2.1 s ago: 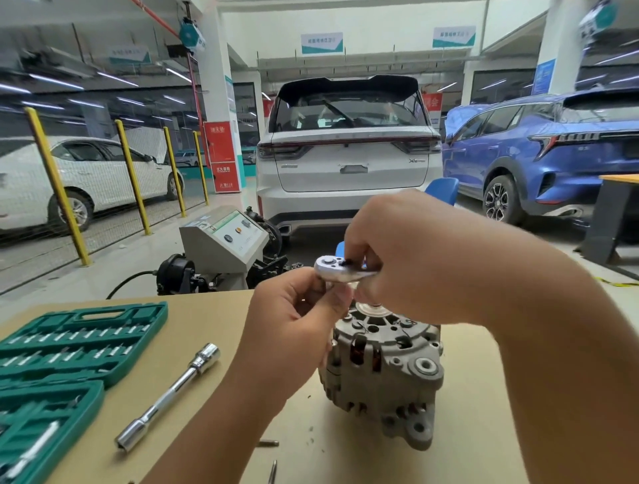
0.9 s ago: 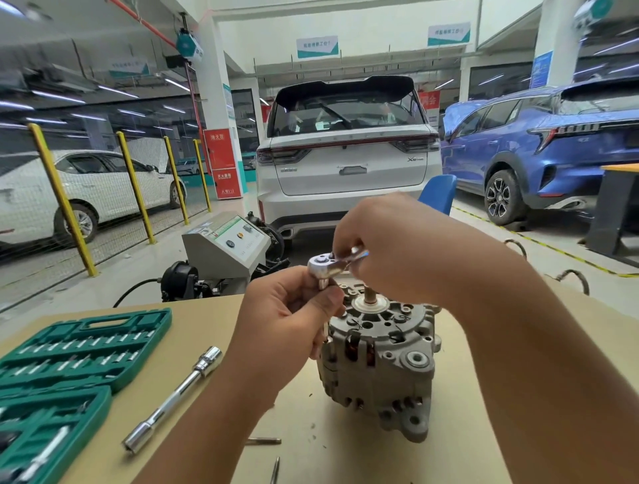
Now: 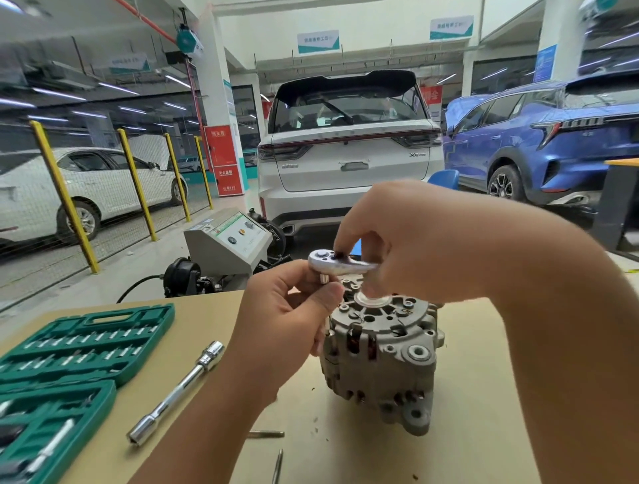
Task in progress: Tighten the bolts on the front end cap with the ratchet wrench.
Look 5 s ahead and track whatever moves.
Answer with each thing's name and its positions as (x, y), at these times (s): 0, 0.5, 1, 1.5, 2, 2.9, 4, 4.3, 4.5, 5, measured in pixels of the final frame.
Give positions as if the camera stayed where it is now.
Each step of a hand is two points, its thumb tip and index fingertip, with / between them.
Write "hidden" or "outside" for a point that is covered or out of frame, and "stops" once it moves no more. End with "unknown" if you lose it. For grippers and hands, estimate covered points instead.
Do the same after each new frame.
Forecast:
left hand: (340, 288)/(343, 286) (341, 283)/(343, 281) (337, 283)/(345, 282) (336, 285)/(341, 288) (346, 283)/(348, 290) (339, 287)/(344, 300) (325, 286)/(338, 308) (323, 284)/(338, 309) (331, 286)/(336, 310) (331, 294)/(338, 294)
right hand: (362, 272)/(336, 260) (352, 258)/(338, 257) (350, 272)/(332, 259) (357, 248)/(330, 251) (344, 282)/(333, 260) (360, 259)/(342, 248) (361, 274)/(357, 266) (358, 269)/(352, 263) (368, 258)/(349, 258) (355, 273)/(349, 262)

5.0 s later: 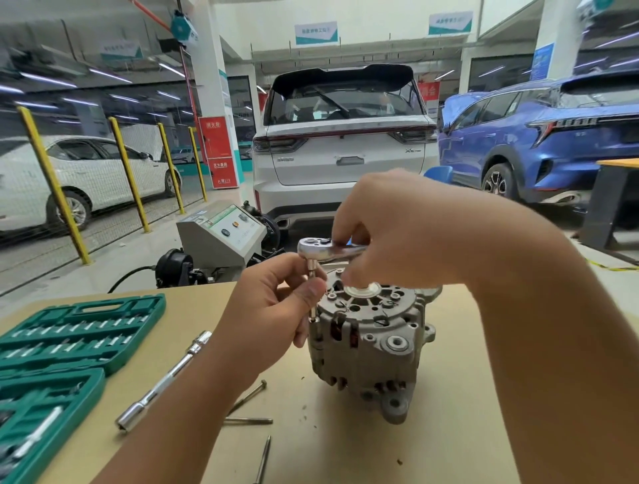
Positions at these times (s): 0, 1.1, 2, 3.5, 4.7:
chrome ratchet wrench with black handle: (332, 250) (333, 229) (325, 251) (330, 256) (331, 250)
left hand: (320, 283)/(327, 284) (317, 319)/(313, 319) (311, 272)/(315, 229) (292, 194)/(329, 249) (289, 192)/(327, 230)
right hand: (343, 262)/(339, 252) (336, 238)/(323, 222) (323, 255)/(301, 237) (327, 272)/(299, 238) (332, 254)/(312, 229)

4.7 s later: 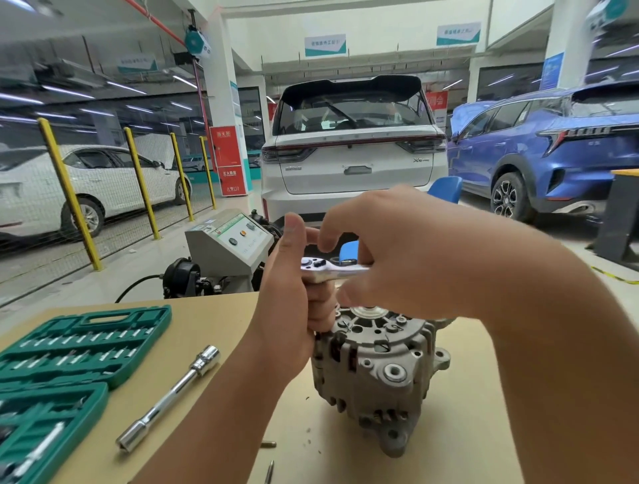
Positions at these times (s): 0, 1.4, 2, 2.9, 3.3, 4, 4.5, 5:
chrome ratchet wrench with black handle: (337, 270) (344, 281) (350, 289) (352, 271) (350, 272) (351, 273) (349, 285) (345, 274)
left hand: (295, 212)/(333, 249) (312, 224)/(343, 249) (294, 222)/(345, 258) (298, 223)/(336, 261) (290, 222)/(332, 256) (292, 225)/(338, 256) (293, 224)/(343, 254) (295, 217)/(336, 262)
right hand: (339, 275)/(318, 249) (352, 274)/(322, 260) (343, 326)/(331, 271) (371, 262)/(340, 237) (375, 261)/(330, 240) (374, 264)/(347, 251) (344, 321)/(338, 275) (355, 275)/(352, 257)

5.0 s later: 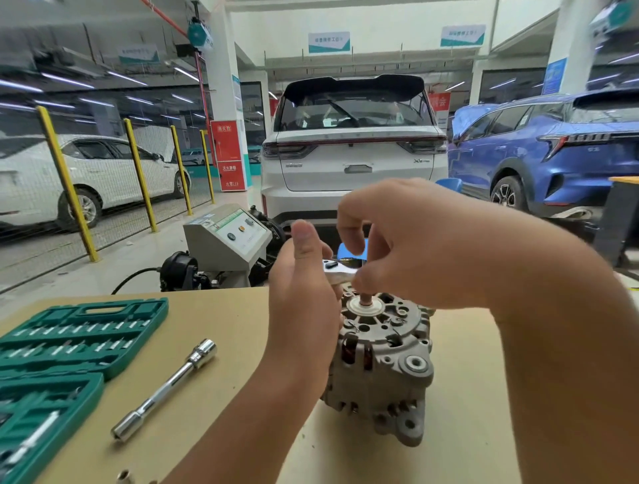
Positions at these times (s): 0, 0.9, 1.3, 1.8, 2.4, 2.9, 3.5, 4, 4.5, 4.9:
left hand: (296, 213)/(336, 258) (296, 215)/(328, 256) (316, 216)/(338, 247) (288, 209)/(325, 247) (293, 218)/(331, 253) (298, 218)/(335, 256) (298, 212)/(323, 254) (316, 214)/(343, 252) (301, 212)/(338, 249) (294, 210)/(330, 254)
right hand: (354, 272)/(353, 254) (357, 264)/(348, 254) (357, 261)/(358, 255) (348, 276)/(350, 256) (361, 270)/(347, 260) (342, 288)/(339, 273) (368, 265)/(359, 254) (349, 275)/(347, 259) (353, 291)/(339, 268) (351, 272)/(342, 258)

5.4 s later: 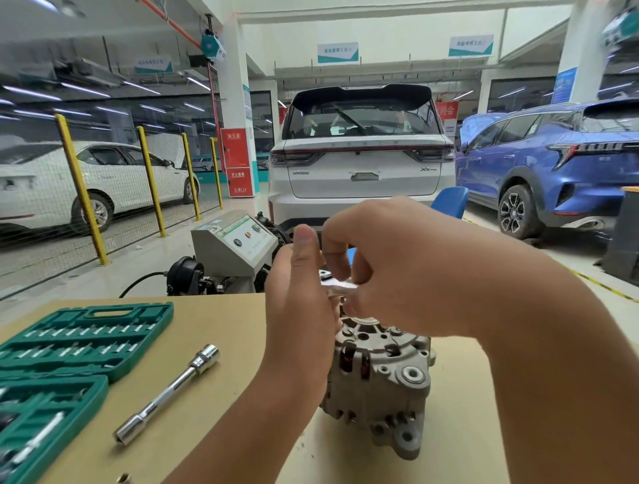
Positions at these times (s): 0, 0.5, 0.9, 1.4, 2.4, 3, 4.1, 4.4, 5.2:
chrome ratchet wrench with black handle: (339, 285) (343, 282) (342, 280) (350, 279) (339, 301) (343, 279) (345, 277) (335, 274) (346, 279)
left hand: (305, 227)/(338, 261) (298, 224)/(329, 268) (315, 227)/(344, 262) (306, 228)/(333, 267) (299, 225)/(339, 253) (291, 221)/(330, 262) (298, 222)/(330, 270) (285, 232)/(317, 266) (294, 231)/(324, 270)
right hand: (352, 285)/(345, 278) (362, 278)/(353, 272) (351, 271)/(349, 269) (379, 267)/(364, 263) (332, 312)/(315, 284) (357, 272)/(356, 257) (354, 280)/(344, 272) (379, 263)/(365, 260) (363, 277)/(355, 268)

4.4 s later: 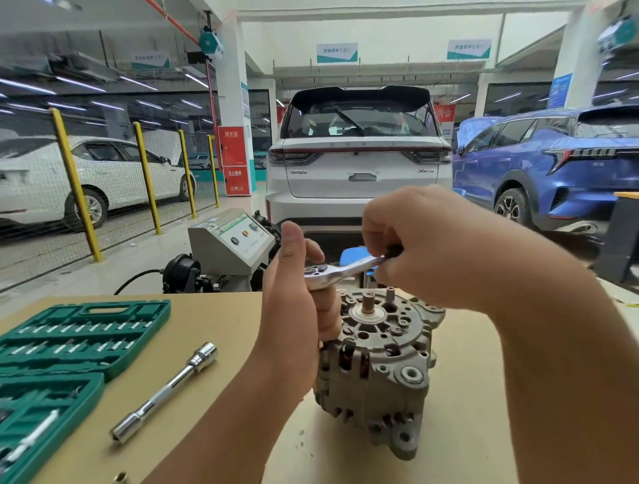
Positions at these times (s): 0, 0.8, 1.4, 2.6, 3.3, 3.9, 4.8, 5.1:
chrome ratchet wrench with black handle: (339, 272) (350, 277) (348, 275) (343, 283) (339, 287) (340, 276) (342, 278) (341, 290)
left hand: (291, 229)/(320, 265) (299, 229)/(327, 268) (300, 228)/(326, 262) (338, 305)/(346, 303) (340, 302)/(338, 306) (330, 302)/(338, 305) (339, 300)/(338, 306) (332, 303)/(340, 305)
right hand: (383, 262)/(370, 258) (367, 276)/(359, 266) (365, 273)/(356, 271) (347, 293)/(316, 262) (335, 300)/(314, 268) (341, 297)/(326, 264) (379, 279)/(357, 276) (347, 316)/(351, 294)

